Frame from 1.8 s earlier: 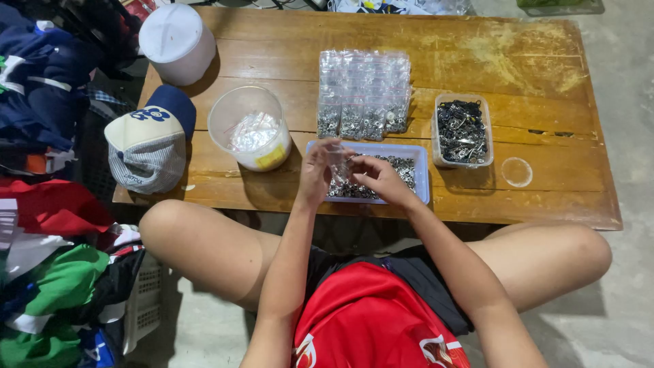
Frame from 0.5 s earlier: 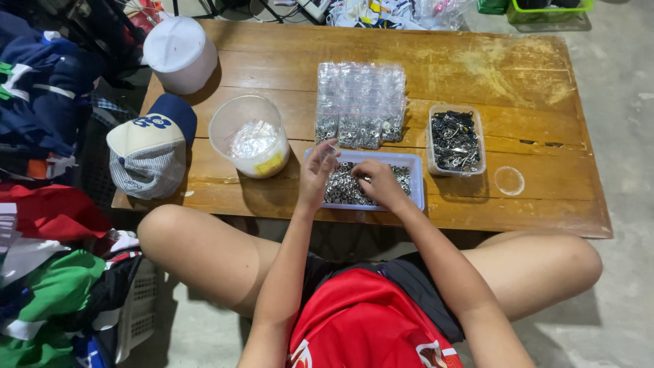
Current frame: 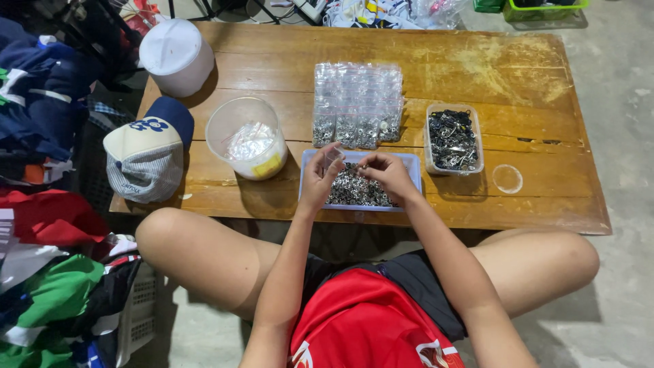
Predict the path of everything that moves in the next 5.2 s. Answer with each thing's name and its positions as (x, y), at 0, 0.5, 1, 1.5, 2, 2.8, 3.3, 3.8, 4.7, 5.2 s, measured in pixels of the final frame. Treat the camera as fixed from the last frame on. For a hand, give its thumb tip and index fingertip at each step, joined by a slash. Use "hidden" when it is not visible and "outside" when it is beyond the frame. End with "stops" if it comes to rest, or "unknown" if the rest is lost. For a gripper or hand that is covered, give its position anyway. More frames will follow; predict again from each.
small clear zip bag: (333, 160) (334, 164) (338, 166) (344, 169) (350, 177) (353, 177) (357, 179) (359, 179) (342, 180) (352, 167)
handful of small metal pieces: (362, 169) (375, 169) (372, 169) (371, 165) hidden hidden (376, 159) (372, 166) hidden hidden
left hand: (340, 161)/(339, 142) (346, 163)/(343, 144) (349, 166)/(346, 148) (354, 170)/(350, 153) (363, 180)/(357, 161) (366, 186)/(359, 163) (369, 187)/(363, 164) (366, 186)/(362, 166) (355, 172)/(339, 176) (357, 169)/(348, 168)
right hand: (358, 171)/(358, 164) (377, 163)/(370, 158) (373, 156)/(366, 153) (373, 156)/(367, 159) (375, 153)/(369, 155) (378, 148)/(373, 152) (385, 141)/(375, 144) (380, 145)/(364, 151) (352, 204)/(338, 183) (352, 184)/(349, 166)

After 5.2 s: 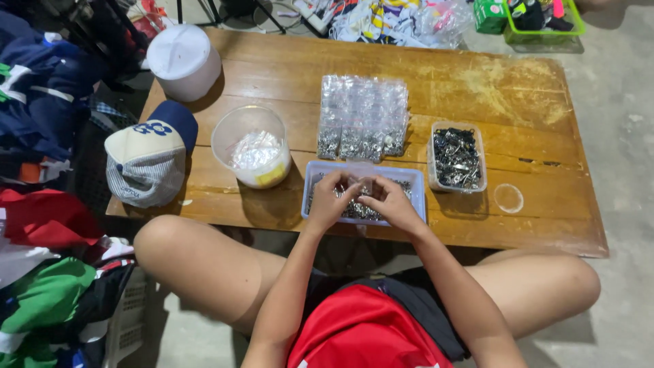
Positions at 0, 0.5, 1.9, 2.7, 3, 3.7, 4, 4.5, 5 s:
small clear zip bag: (359, 182) (359, 176) (333, 173) (351, 178) (357, 181) (366, 188) stops
left hand: (364, 184)/(354, 182) (364, 193)/(357, 180) (316, 161)/(342, 149) (366, 186)/(356, 157) (369, 191)/(363, 160) (374, 197)/(370, 168) (375, 198)/(371, 169) (372, 199)/(370, 169) (372, 198)/(369, 177)
right hand: (358, 199)/(355, 180) (365, 196)/(366, 174) (367, 200)/(361, 195) (389, 183)/(385, 167) (392, 177)/(384, 168) (400, 154)/(391, 153) (395, 158)/(386, 157) (388, 161)/(376, 161) (408, 160)/(369, 155)

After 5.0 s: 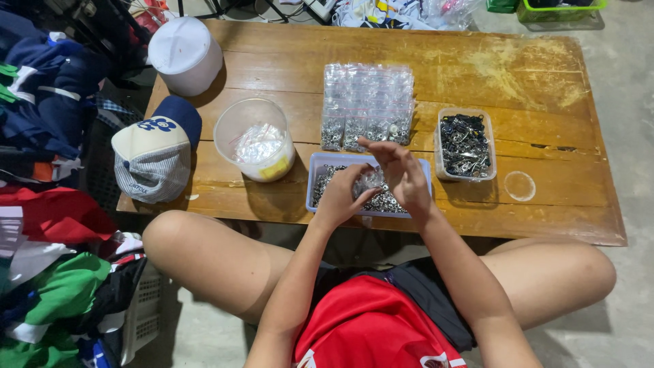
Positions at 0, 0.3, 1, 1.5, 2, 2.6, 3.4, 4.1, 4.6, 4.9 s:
small clear zip bag: (370, 182) (356, 179) (371, 170) (347, 157) (345, 165) (356, 168) (365, 181) (363, 178) (372, 170) (376, 171)
left hand: (377, 190)/(373, 168) (374, 182)/(364, 171) (373, 187)/(368, 168) (358, 172)/(351, 168) (334, 161)/(349, 147) (361, 170)/(368, 154) (372, 180)/(380, 168) (346, 167)/(372, 161) (369, 182)/(369, 164) (372, 185)/(374, 170)
right hand: (412, 150)/(371, 146) (405, 150)/(383, 144) (373, 189)/(370, 164) (381, 194)/(379, 179) (385, 186)/(380, 181) (393, 163)/(387, 154) (384, 168)/(365, 167) (362, 195)/(359, 173) (373, 189)/(375, 171) (378, 185)/(382, 178)

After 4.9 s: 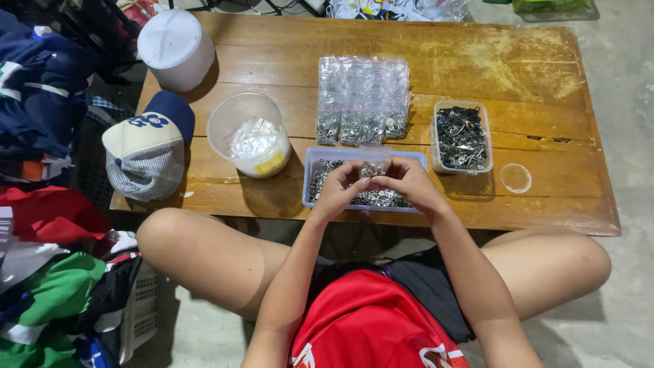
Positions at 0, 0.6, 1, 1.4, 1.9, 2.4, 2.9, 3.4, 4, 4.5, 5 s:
small clear zip bag: (372, 166) (370, 165) (387, 149) (396, 126) stops
left hand: (368, 180)/(369, 165) (369, 178)/(369, 167) (357, 164)/(355, 148) (350, 162)/(352, 151) (349, 162)/(350, 152) (349, 161)/(351, 152) (350, 162)/(351, 152) (348, 172)/(347, 161) (262, 148)/(256, 129) (258, 117)/(253, 113) (265, 116)/(253, 113)
right hand: (374, 179)/(378, 173) (370, 181)/(370, 169) (382, 171)/(382, 156) (393, 143)/(394, 135) (396, 140)/(402, 131) (397, 137)/(403, 130) (394, 129)/(406, 125) (398, 120)/(417, 114) (427, 156)/(431, 143) (426, 159)/(427, 146) (421, 160)/(423, 149)

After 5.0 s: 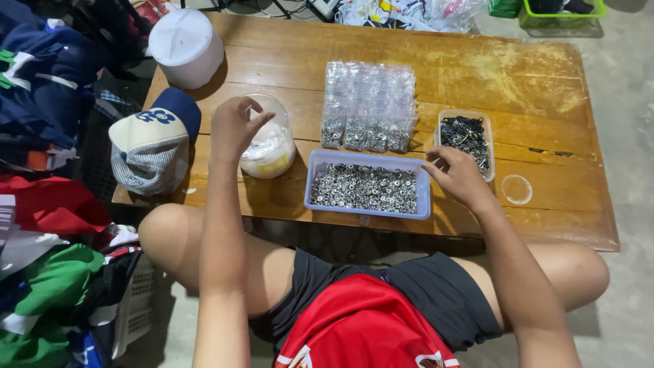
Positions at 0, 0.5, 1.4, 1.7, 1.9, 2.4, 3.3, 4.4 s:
small clear zip bag: (255, 121) (296, 142) (367, 179) (375, 186) (372, 187) (375, 187) hidden (375, 171)
left hand: (273, 116)/(261, 112) (296, 130)/(312, 138) (351, 163)/(358, 152) (386, 205)/(388, 161) (386, 209)/(386, 163) (392, 206)/(388, 168) (376, 188)/(380, 179) (381, 193)/(375, 148)
right hand: (425, 166)/(426, 155) (394, 183)/(393, 171) (384, 185)/(385, 169) (387, 180)/(384, 166) (385, 184)/(387, 168) (387, 180)/(392, 166) (370, 194)/(368, 200) (384, 171)/(374, 179)

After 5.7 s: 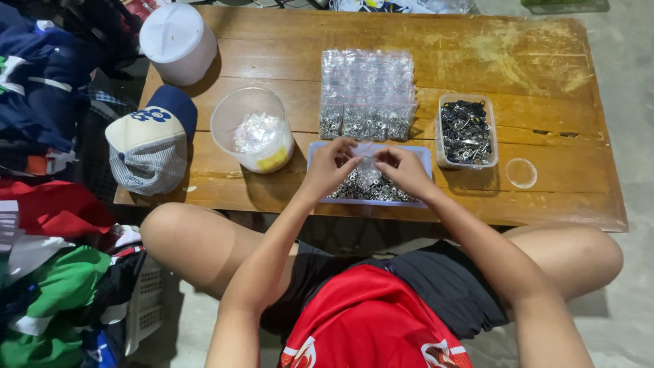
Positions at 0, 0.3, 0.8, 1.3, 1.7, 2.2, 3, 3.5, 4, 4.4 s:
small clear zip bag: (368, 164) (371, 174) (374, 178) (356, 166) (344, 146) (351, 159) (366, 170) (369, 174) (361, 164) (334, 149)
left hand: (361, 161)/(359, 146) (373, 172)/(374, 141) (376, 177)/(384, 155) (365, 165)/(369, 144) (352, 152)/(350, 131) (372, 175)/(364, 141) (376, 184)/(372, 156) (383, 188)/(378, 161) (374, 178)/(369, 151) (353, 157)/(346, 134)
right hand: (377, 166)/(373, 156) (381, 170)/(379, 172) (381, 175)/(378, 180) (382, 175)/(381, 175) (376, 182)/(379, 173) (387, 180)/(381, 177) (394, 160)/(386, 156) (384, 167)/(375, 165) (396, 147)/(385, 142) (346, 189)/(339, 178)

